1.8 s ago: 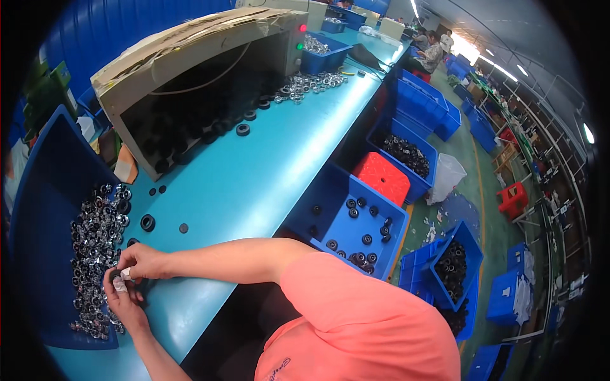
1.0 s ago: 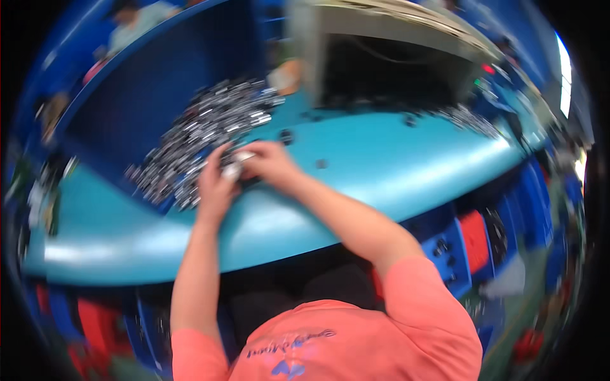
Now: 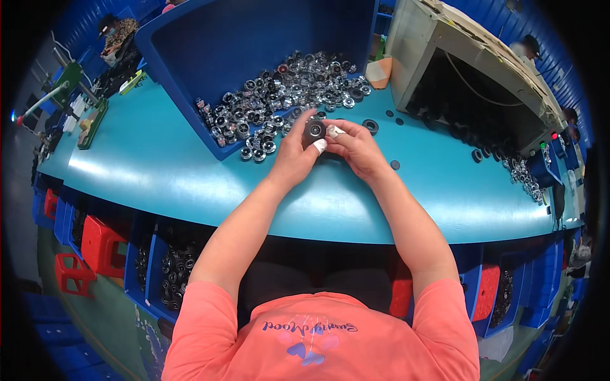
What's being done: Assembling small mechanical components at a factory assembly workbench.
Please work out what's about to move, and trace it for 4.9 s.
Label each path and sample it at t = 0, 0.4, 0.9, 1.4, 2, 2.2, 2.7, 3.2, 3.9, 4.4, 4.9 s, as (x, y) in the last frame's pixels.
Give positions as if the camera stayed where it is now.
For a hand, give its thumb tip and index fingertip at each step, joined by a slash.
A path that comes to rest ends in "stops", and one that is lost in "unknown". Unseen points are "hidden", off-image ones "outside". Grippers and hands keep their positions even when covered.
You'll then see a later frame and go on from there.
black rubber tire: (370, 127) (370, 127) (370, 127) (372, 127) (374, 127) (350, 117) (296, 127) (301, 127) (304, 131) (303, 135) (316, 140)
left hand: (322, 144)/(316, 114) (324, 147)/(320, 122) (327, 143)/(316, 121) (322, 148)/(307, 130) (184, 263)/(174, 246) (245, 199)/(244, 175) (283, 119)/(301, 111) (296, 123)/(302, 111) (318, 143)/(305, 121) (317, 145)/(306, 124) (320, 150)/(316, 130)
right hand: (329, 131)/(321, 124) (326, 136)/(321, 126) (333, 127)/(323, 122) (346, 118)/(341, 111) (364, 135)/(372, 117) (344, 132)/(348, 107) (316, 138)/(311, 120) (318, 145)/(315, 131) (320, 142)/(316, 126) (325, 146)/(314, 128) (309, 148)/(311, 144)

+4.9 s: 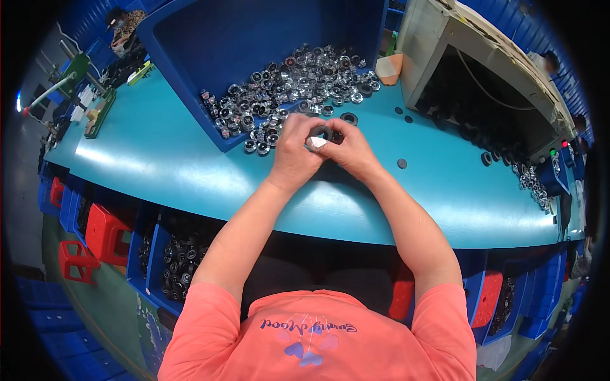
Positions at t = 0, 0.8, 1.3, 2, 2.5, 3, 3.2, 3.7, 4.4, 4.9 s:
black rubber tire: (321, 134) (319, 137) (326, 137) (311, 125) (306, 125) (313, 129) (314, 129) (312, 128) (307, 128) (303, 126)
chrome wheel hub: hidden hidden (343, 142) (349, 124) (331, 118) (323, 128) (325, 129) hidden hidden hidden
left hand: (325, 145)/(322, 124) (333, 152)/(322, 126) (335, 155)/(329, 125) (307, 123)/(317, 119) (293, 117)/(319, 119) (306, 125)/(323, 120) (310, 125)/(324, 116) (316, 130)/(319, 120) (308, 128)/(312, 120) (303, 124)/(308, 117)
right hand: (314, 143)/(317, 138) (323, 134)/(319, 142) (335, 122)/(333, 139) (345, 115)/(333, 108) (334, 127)/(328, 107) (323, 138)/(323, 121) (327, 138)/(323, 120) (327, 135)/(330, 109) (315, 132)/(310, 125) (312, 135)/(310, 124)

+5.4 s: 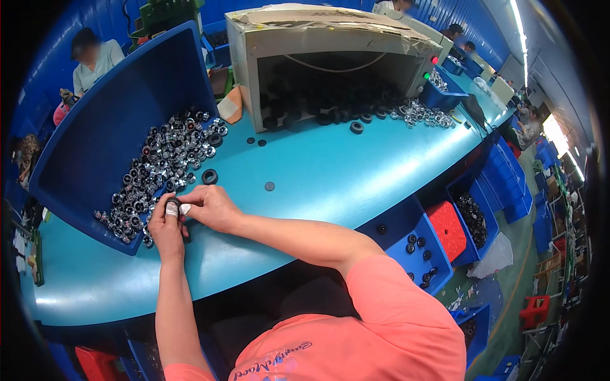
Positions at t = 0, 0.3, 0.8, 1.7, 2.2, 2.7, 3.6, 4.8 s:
black rubber tire: (173, 207) (185, 200) (190, 201) (190, 197) (191, 197) (191, 198) (193, 198) hidden
left hand: (173, 203)/(174, 194) (188, 207)/(183, 187) (195, 210)/(184, 189) (198, 204)/(187, 182) (188, 201)/(188, 189) (201, 206)/(188, 183) (206, 206)/(192, 189) (152, 304)/(145, 297)
right hand: (184, 208)/(179, 201) (187, 201)/(184, 196) (188, 203)/(189, 196) (195, 190)/(190, 187) (192, 193)/(189, 192) (195, 196)/(192, 189) (196, 189)/(192, 190) (218, 148)/(217, 133)

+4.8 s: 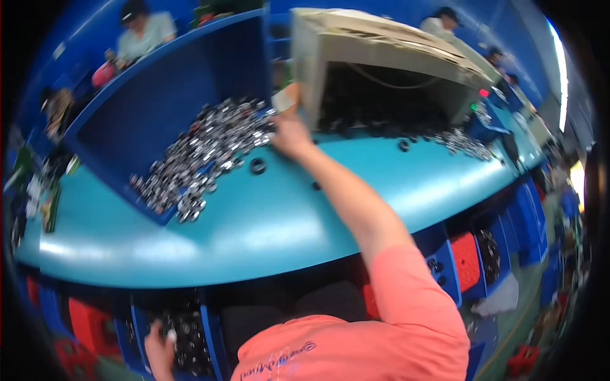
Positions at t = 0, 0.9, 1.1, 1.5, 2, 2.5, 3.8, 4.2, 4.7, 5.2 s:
black rubber tire: (257, 166) (257, 166) (257, 166) (257, 166) (257, 166) (257, 166) (257, 166) (257, 166) (228, 188) (226, 183)
chrome wheel hub: hidden hidden hidden hidden hidden hidden (275, 169) (263, 160) (238, 184) (248, 165)
orange and white cloth: (286, 98) (288, 123) stops
left hand: (172, 276)/(167, 268) (243, 196)/(247, 190) (242, 192)/(246, 186) (240, 187)/(245, 181) (252, 195)/(245, 175) (245, 203)/(245, 185) (243, 198)/(243, 182) (239, 193)/(238, 174) (226, 181)/(239, 169) (217, 181)/(230, 166)
right hand: (271, 137)/(272, 122) (276, 162)/(272, 152) (274, 161)/(272, 153) (295, 135)/(291, 132) (255, 180)/(248, 156) (284, 156)/(280, 146) (279, 179)/(276, 163) (266, 168)/(265, 154) (242, 193)/(234, 176) (253, 175)/(246, 159)

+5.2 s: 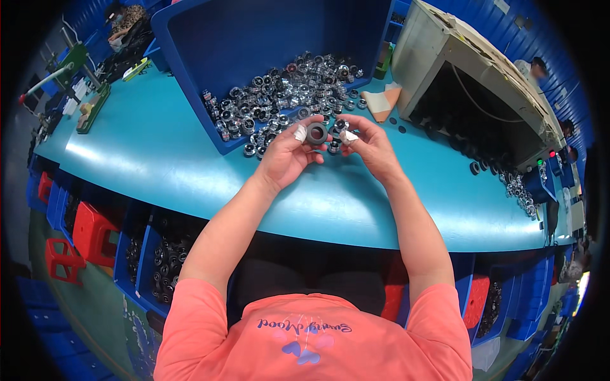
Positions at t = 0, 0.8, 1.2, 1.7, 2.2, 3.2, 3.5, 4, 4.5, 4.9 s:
black rubber tire: (316, 133) (318, 137) (316, 138) (310, 135) (310, 136) (314, 139) (314, 140) (317, 142) (322, 145) (318, 139)
chrome wheel hub: (340, 125) (339, 128) (339, 129) (337, 130) (334, 134) (328, 137) (324, 141) stops
left hand: (304, 128)/(321, 119) (306, 131)/(322, 119) (305, 127)/(313, 126) (293, 124)/(315, 132) (294, 123)/(314, 132) (301, 126)/(316, 133) (306, 129)/(319, 131) (322, 139)/(327, 129) (328, 146)/(332, 129) (331, 152)/(330, 127)
right hand: (342, 137)/(338, 119) (342, 142)/(335, 120) (343, 141)/(336, 121) (342, 145)/(333, 124) (337, 145)/(332, 125) (328, 149)/(328, 129) (325, 151)/(325, 133) (328, 148)/(327, 130) (331, 144)/(329, 125) (333, 141)/(327, 124)

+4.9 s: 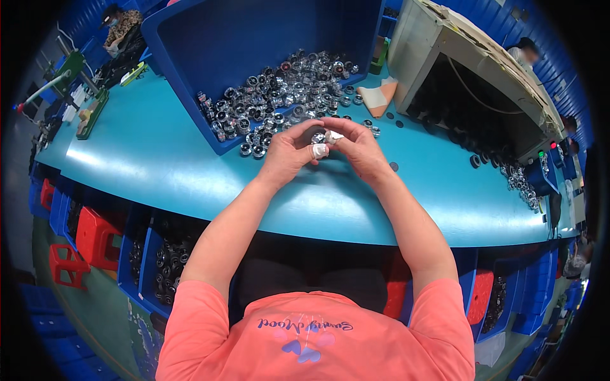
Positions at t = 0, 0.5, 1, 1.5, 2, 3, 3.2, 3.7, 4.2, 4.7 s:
right hand: (328, 138)/(322, 121) (325, 140)/(319, 124) (318, 144)/(309, 134) (314, 141)/(310, 138) (320, 141)/(316, 137) (319, 139)/(319, 134) (316, 140)/(320, 137) (323, 137)/(323, 129) (318, 136)/(319, 132) (317, 137)/(319, 133)

